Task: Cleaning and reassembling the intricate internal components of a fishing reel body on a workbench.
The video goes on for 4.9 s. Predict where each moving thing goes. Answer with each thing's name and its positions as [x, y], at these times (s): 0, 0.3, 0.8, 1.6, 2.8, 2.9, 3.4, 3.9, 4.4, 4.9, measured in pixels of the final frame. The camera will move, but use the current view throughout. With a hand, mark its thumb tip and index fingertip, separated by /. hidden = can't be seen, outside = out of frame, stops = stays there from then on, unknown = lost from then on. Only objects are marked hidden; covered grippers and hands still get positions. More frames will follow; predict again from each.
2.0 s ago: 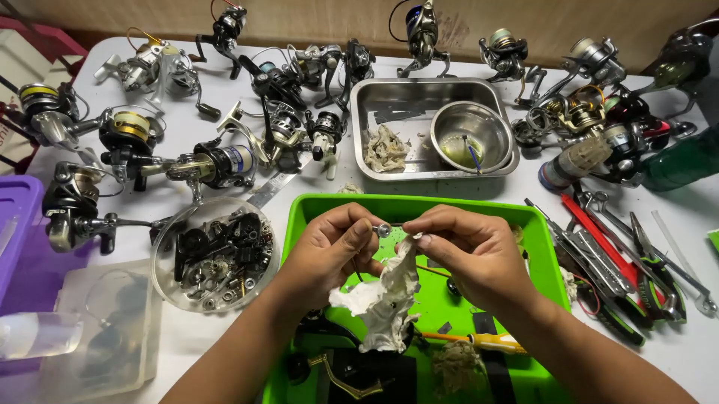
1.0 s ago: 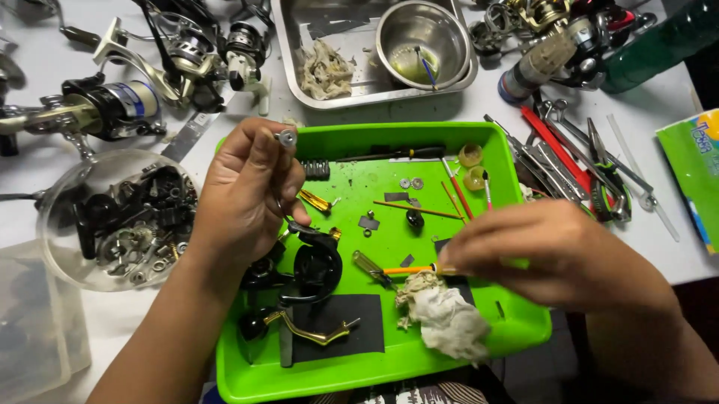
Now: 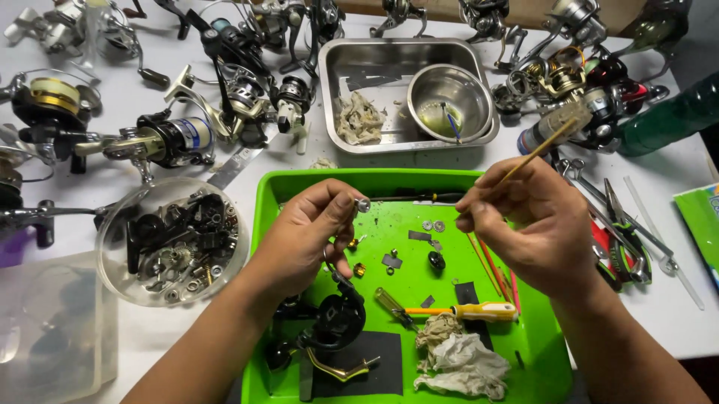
thin wooden stick: [520, 165] [490, 202] [463, 228] [457, 243] [458, 236] [458, 233] [455, 245] [453, 239] [453, 234] [450, 230]
right hand: [471, 211]/[481, 193] [425, 212]/[440, 203] [404, 224]/[417, 216] [394, 228]/[410, 230] [393, 231]/[412, 227] [398, 225]/[416, 224] [394, 235]/[405, 232] [393, 230]/[404, 225] [397, 226]/[407, 223] [394, 222]/[404, 221]

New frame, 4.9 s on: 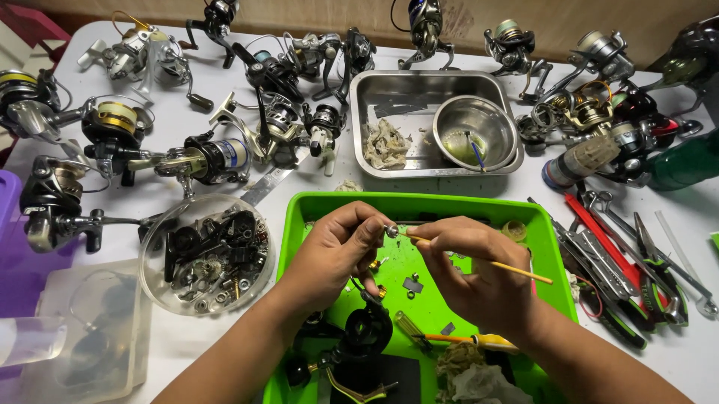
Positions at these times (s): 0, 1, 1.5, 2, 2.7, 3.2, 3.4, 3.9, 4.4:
black reel rotor with bail wire: [366, 330] [365, 334] [356, 341] [342, 345] [348, 342] [354, 338] [361, 333] [366, 327] [373, 315]
left hand: [381, 224]/[391, 232] [382, 226]/[393, 234] [383, 229]/[396, 239] [392, 235]/[398, 249] [388, 231]/[390, 241] [387, 229]/[387, 240] [385, 228]/[386, 240] stops
right hand: [421, 247]/[431, 247] [418, 250]/[434, 251] [418, 253]/[428, 249] [423, 262]/[419, 249] [431, 257]/[419, 250] [424, 260]/[422, 255] [426, 257]/[426, 251] [427, 256]/[426, 252] [422, 259]/[426, 251]

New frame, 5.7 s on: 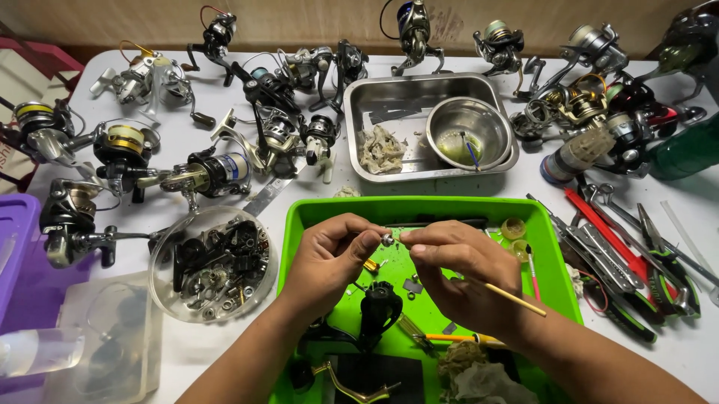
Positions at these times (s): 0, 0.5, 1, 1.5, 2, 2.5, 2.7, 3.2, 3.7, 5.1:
thin wooden stick: [476, 281] [475, 281] [493, 245] [424, 159] [389, 114] [404, 104] [404, 99] [467, 90] [452, 213] [432, 245]
black reel rotor with bail wire: [380, 310] [381, 321] [381, 316] [378, 307] [371, 308] [370, 297] [370, 294] [372, 305] [373, 314] [380, 298]
left hand: [377, 236]/[386, 237] [379, 239]/[387, 246] [373, 231]/[382, 238] [354, 210]/[369, 213] [356, 215]/[372, 214] [349, 208]/[364, 209] [346, 206]/[360, 209] [344, 206]/[360, 212] [347, 216]/[362, 222] [342, 211]/[343, 224]
right hand: [416, 261]/[416, 257] [413, 269]/[414, 267] [442, 254]/[442, 248] [390, 142]/[395, 140] [387, 137]/[387, 139] [392, 123]/[397, 131] [392, 121]/[397, 130] [416, 112]/[409, 100] [394, 232]/[399, 222] [370, 231]/[368, 239]

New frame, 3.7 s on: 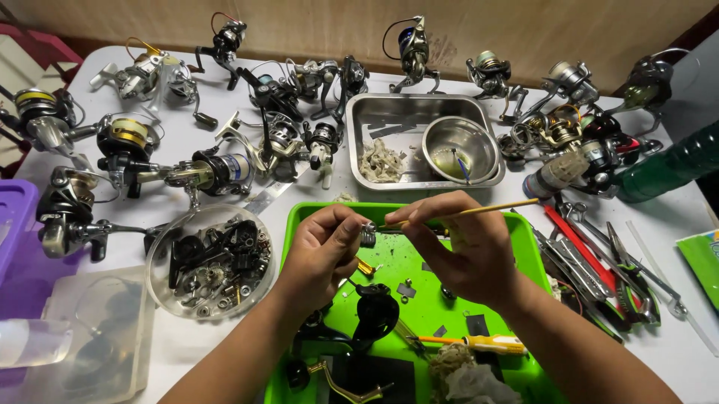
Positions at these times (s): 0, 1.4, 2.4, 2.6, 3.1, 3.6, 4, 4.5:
thin wooden stick: [458, 214] [441, 242] [440, 239] [440, 243] [454, 224] [448, 241] [441, 252] [476, 173]
black reel rotor with bail wire: [376, 311] [383, 296] [391, 274] [388, 268] [391, 265] [387, 265] [389, 267] [384, 257]
left hand: [355, 217]/[367, 224] [350, 213]/[350, 225] [348, 215]/[346, 229] [350, 218]/[346, 229] [351, 222]/[346, 234] [354, 222]/[348, 233] [353, 221]/[351, 230] [337, 209]/[339, 220]
right hand: [403, 231]/[410, 221] [383, 228]/[382, 235] [387, 239]/[396, 232] [387, 234]/[396, 234] [398, 236]/[407, 229] [393, 238]/[403, 234] [386, 242]/[399, 241] [419, 167]/[433, 165]

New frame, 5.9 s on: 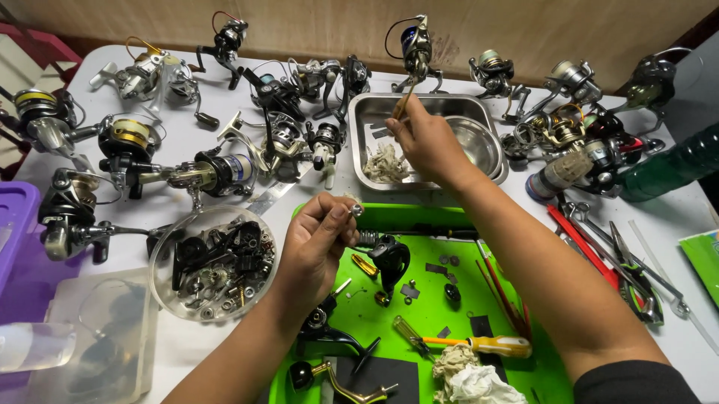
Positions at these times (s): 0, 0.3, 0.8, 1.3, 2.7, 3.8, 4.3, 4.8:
thin wooden stick: [402, 104] [476, 134] [450, 303] [423, 347] stops
black reel rotor with bail wire: [390, 261] [393, 281] [384, 328] [384, 330] [365, 291] hidden [367, 288] [372, 290]
left hand: [340, 208]/[342, 220] [356, 220]/[360, 227] [371, 233]/[374, 239] [385, 242]/[388, 248] [398, 248]/[400, 255] [403, 257]/[406, 266] [389, 249]/[384, 256] [387, 237]/[387, 243]
right hand: [391, 122]/[395, 120] [471, 148]/[455, 139] [459, 327]/[444, 312] [407, 262]/[405, 251] [418, 250]/[413, 248] [421, 255]/[421, 262] [418, 261]/[413, 250] [421, 286]/[430, 284]

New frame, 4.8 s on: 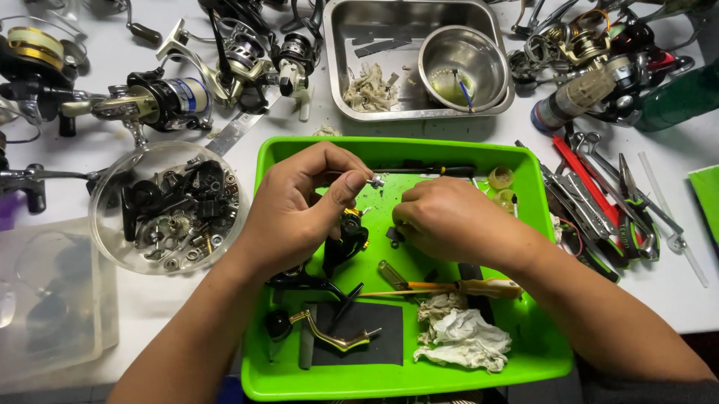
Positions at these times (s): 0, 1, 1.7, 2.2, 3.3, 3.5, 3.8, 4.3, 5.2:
small metal bearing: [399, 228] [472, 184] [506, 183] [500, 181] hidden hidden hidden [326, 174] [335, 176]
left hand: [363, 176]/[365, 183] [341, 192]/[349, 180] [337, 252]/[334, 219] [493, 199]/[522, 186] [368, 238]/[365, 225] [358, 227]/[362, 213] [346, 212]/[352, 192] [324, 189]/[322, 164] [331, 192]/[331, 170]
right hand: [407, 230]/[416, 227] [475, 190]/[475, 186] [511, 187]/[500, 188] [497, 195]/[476, 193] [541, 207]/[540, 187] [527, 217]/[520, 195] [509, 217]/[500, 191] [444, 282]/[437, 278] [433, 277]/[435, 268]

